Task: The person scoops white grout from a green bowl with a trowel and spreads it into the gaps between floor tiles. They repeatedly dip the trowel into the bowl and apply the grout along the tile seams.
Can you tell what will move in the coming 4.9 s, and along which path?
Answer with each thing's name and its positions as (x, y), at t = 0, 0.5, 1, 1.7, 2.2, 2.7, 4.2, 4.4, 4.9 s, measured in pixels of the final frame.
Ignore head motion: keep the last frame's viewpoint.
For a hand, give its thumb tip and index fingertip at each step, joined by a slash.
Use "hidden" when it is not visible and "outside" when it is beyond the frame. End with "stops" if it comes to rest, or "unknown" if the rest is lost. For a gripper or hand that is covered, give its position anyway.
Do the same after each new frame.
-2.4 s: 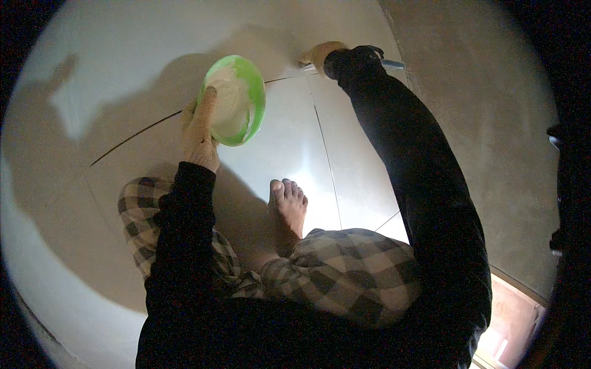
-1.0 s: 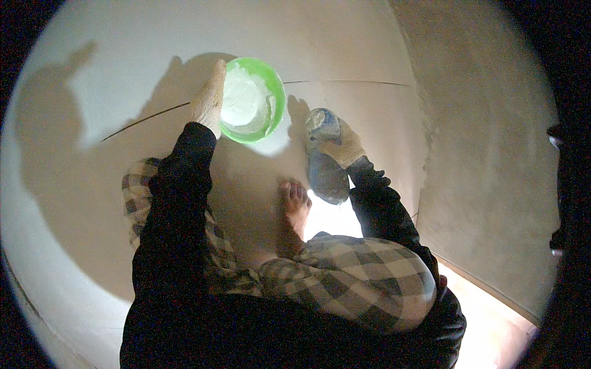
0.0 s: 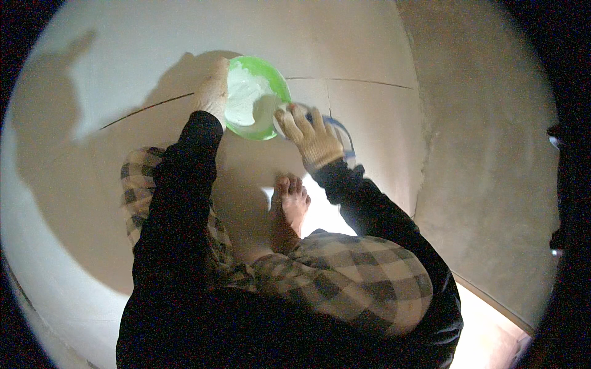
green plastic bowl: hidden hidden (239, 108) (242, 100) (240, 94) (234, 91) (234, 92) (230, 93) (237, 93)
blue flip-flop-shaped grout trowel: (319, 140) (344, 174) (368, 115) (302, 97) (317, 148) (340, 123) (340, 85) (345, 129) (295, 134)
right hand: (308, 141)/(283, 111) (345, 166)/(334, 146) (353, 108)/(343, 83) (295, 95)/(257, 92) (297, 143)/(283, 124) (326, 101)/(326, 82) (329, 85)/(305, 77) (334, 135)/(314, 125) (280, 127)/(261, 99)

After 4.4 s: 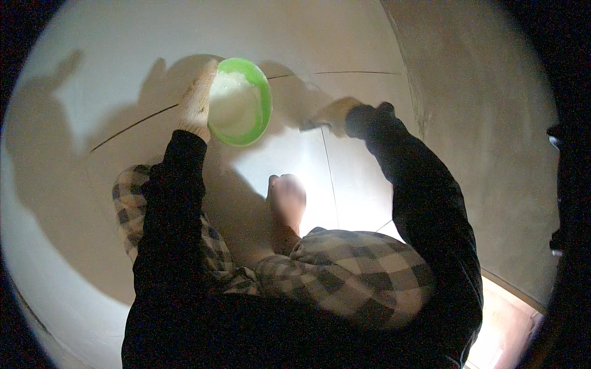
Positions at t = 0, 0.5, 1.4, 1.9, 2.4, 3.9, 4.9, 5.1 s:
green plastic bowl: (237, 101) (240, 99) (256, 108) (254, 104) (247, 99) (244, 104) (245, 96) (242, 95)
blue flip-flop-shaped grout trowel: (344, 123) (303, 135) (309, 129) (298, 167) (342, 134) (348, 131) (337, 147) (348, 137)
left hand: (210, 69)/(217, 70) (203, 74)/(215, 72) (243, 77)/(242, 79) (238, 80)/(236, 82) (229, 67)/(231, 75) (223, 65)/(234, 75) (210, 73)/(220, 72) (204, 72)/(218, 76)
right hand: (335, 130)/(315, 122) (288, 129)/(268, 104) (293, 128)/(270, 111) (282, 163)/(268, 153) (330, 117)/(332, 100) (335, 137)/(316, 129) (327, 132)/(316, 121) (338, 121)/(335, 112)

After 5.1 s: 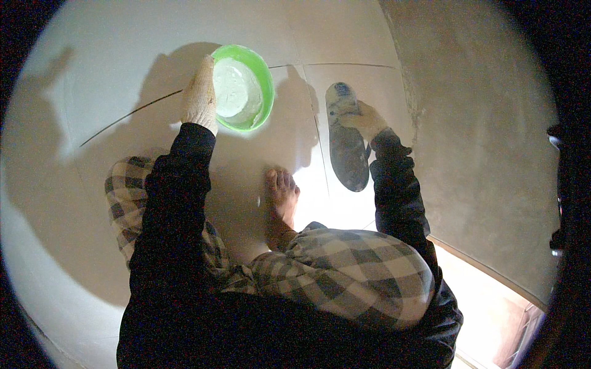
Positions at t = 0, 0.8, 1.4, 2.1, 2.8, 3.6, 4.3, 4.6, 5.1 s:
green plastic bowl: (240, 88) (240, 88) (242, 89) (241, 91) (241, 95) (262, 101) (273, 98) (264, 100) (242, 107)
blue flip-flop-shaped grout trowel: (347, 137) (359, 104) (350, 147) (292, 124) (318, 167) (334, 143) (316, 147) (354, 147) (325, 139)
left hand: (203, 61)/(217, 67) (202, 62)/(217, 65) (205, 65)/(216, 67) (203, 63)/(219, 72) (218, 54)/(226, 60) (250, 73)/(252, 64) (270, 68)/(261, 71) (252, 82)/(253, 62) (224, 74)/(226, 72)
right hand: (337, 120)/(335, 111) (344, 98)/(325, 80) (341, 152)/(321, 143) (280, 125)/(261, 106) (318, 148)/(307, 141) (320, 130)/(322, 106) (296, 143)/(278, 121) (346, 133)/(338, 112) (313, 120)/(310, 105)

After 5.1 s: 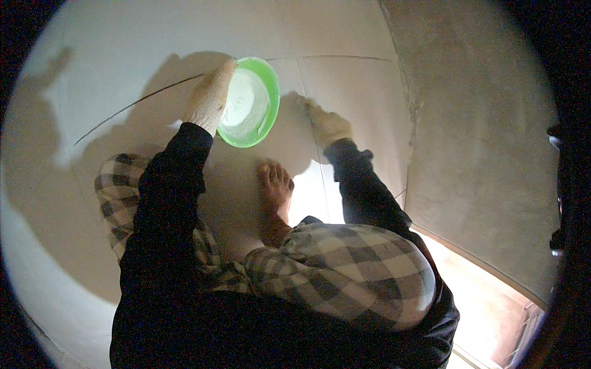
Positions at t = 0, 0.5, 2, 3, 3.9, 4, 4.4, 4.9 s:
green plastic bowl: (247, 102) (257, 111) (267, 112) (261, 97) (250, 99) (250, 98) (253, 108) (263, 111)
blue flip-flop-shaped grout trowel: (324, 137) (348, 89) (332, 125) (345, 153) (332, 68) (331, 85) (344, 172) (318, 143)
left hand: (232, 70)/(234, 69) (238, 77)/(241, 80) (258, 77)/(261, 85) (240, 79)/(244, 68) (228, 75)/(233, 72) (226, 74)/(231, 71) (238, 68)/(240, 77) (247, 87)/(251, 79)
right hand: (313, 119)/(311, 104) (332, 84)/(309, 74) (317, 124)/(298, 113) (336, 139)/(338, 120) (317, 73)/(300, 63) (306, 83)/(298, 77) (329, 171)/(316, 155) (298, 129)/(291, 110)

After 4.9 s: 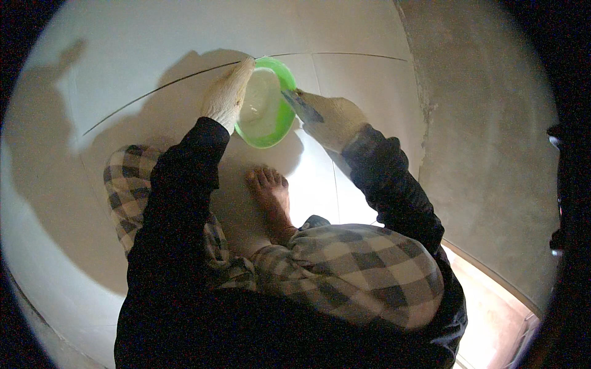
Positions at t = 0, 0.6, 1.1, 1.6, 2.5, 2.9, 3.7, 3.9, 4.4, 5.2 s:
green plastic bowl: (264, 101) (265, 98) (258, 95) (261, 96) (257, 98) (274, 97) (263, 84) (260, 87) (261, 88) (265, 90)
blue flip-flop-shaped grout trowel: (328, 137) (338, 157) (348, 167) (366, 164) (310, 145) (317, 152) (344, 172) (362, 192) (342, 72) (347, 120)
left hand: (244, 75)/(249, 67) (236, 73)/(244, 70) (223, 71)/(231, 68) (227, 69)/(238, 67) (252, 66)/(250, 74) (253, 70)/(256, 71) (235, 65)/(240, 67) (233, 65)/(238, 66) (232, 66)/(240, 69) (238, 69)/(246, 70)
right hand: (305, 120)/(295, 99) (322, 141)/(314, 124) (339, 146)/(339, 121) (349, 153)/(331, 140) (292, 118)/(287, 101) (293, 137)/(283, 123) (334, 165)/(333, 145) (348, 173)/(336, 156) (330, 77)/(312, 70) (329, 119)/(316, 108)

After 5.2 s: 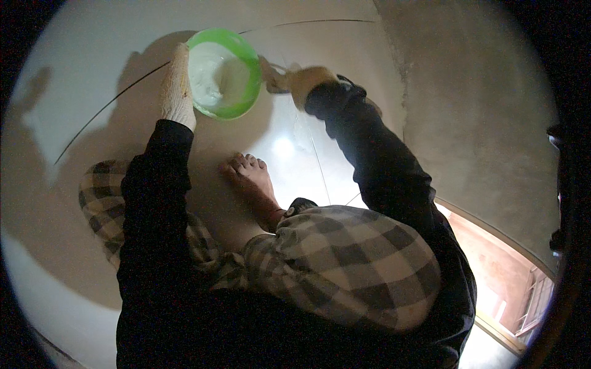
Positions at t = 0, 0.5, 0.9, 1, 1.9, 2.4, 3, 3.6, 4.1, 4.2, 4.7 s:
green plastic bowl: (222, 74) (221, 76) (214, 78) (214, 79) (224, 94) (221, 92) (205, 75) (206, 82) stops
blue flip-flop-shaped grout trowel: (319, 90) (316, 151) (271, 99) (274, 105) (279, 100) (271, 146) (324, 165) (330, 180) (324, 136) (332, 128) (343, 167)
left hand: (187, 57)/(198, 56) (182, 47)/(196, 47) (174, 52)/(191, 54) (173, 50)/(190, 52) (214, 60)/(217, 71) (202, 62)/(205, 65) (174, 51)/(185, 54) (174, 55)/(180, 55) (177, 57)/(180, 54) (176, 56)/(180, 54) (172, 56)/(179, 53)
right hand: (298, 93)/(283, 83) (315, 143)/(298, 123) (261, 106)/(239, 85) (267, 114)/(243, 96) (262, 103)/(249, 95) (244, 146)/(245, 135) (313, 155)/(321, 151) (307, 163)/(308, 154) (321, 128)/(319, 106) (321, 125)/(307, 108) (329, 162)/(311, 152)

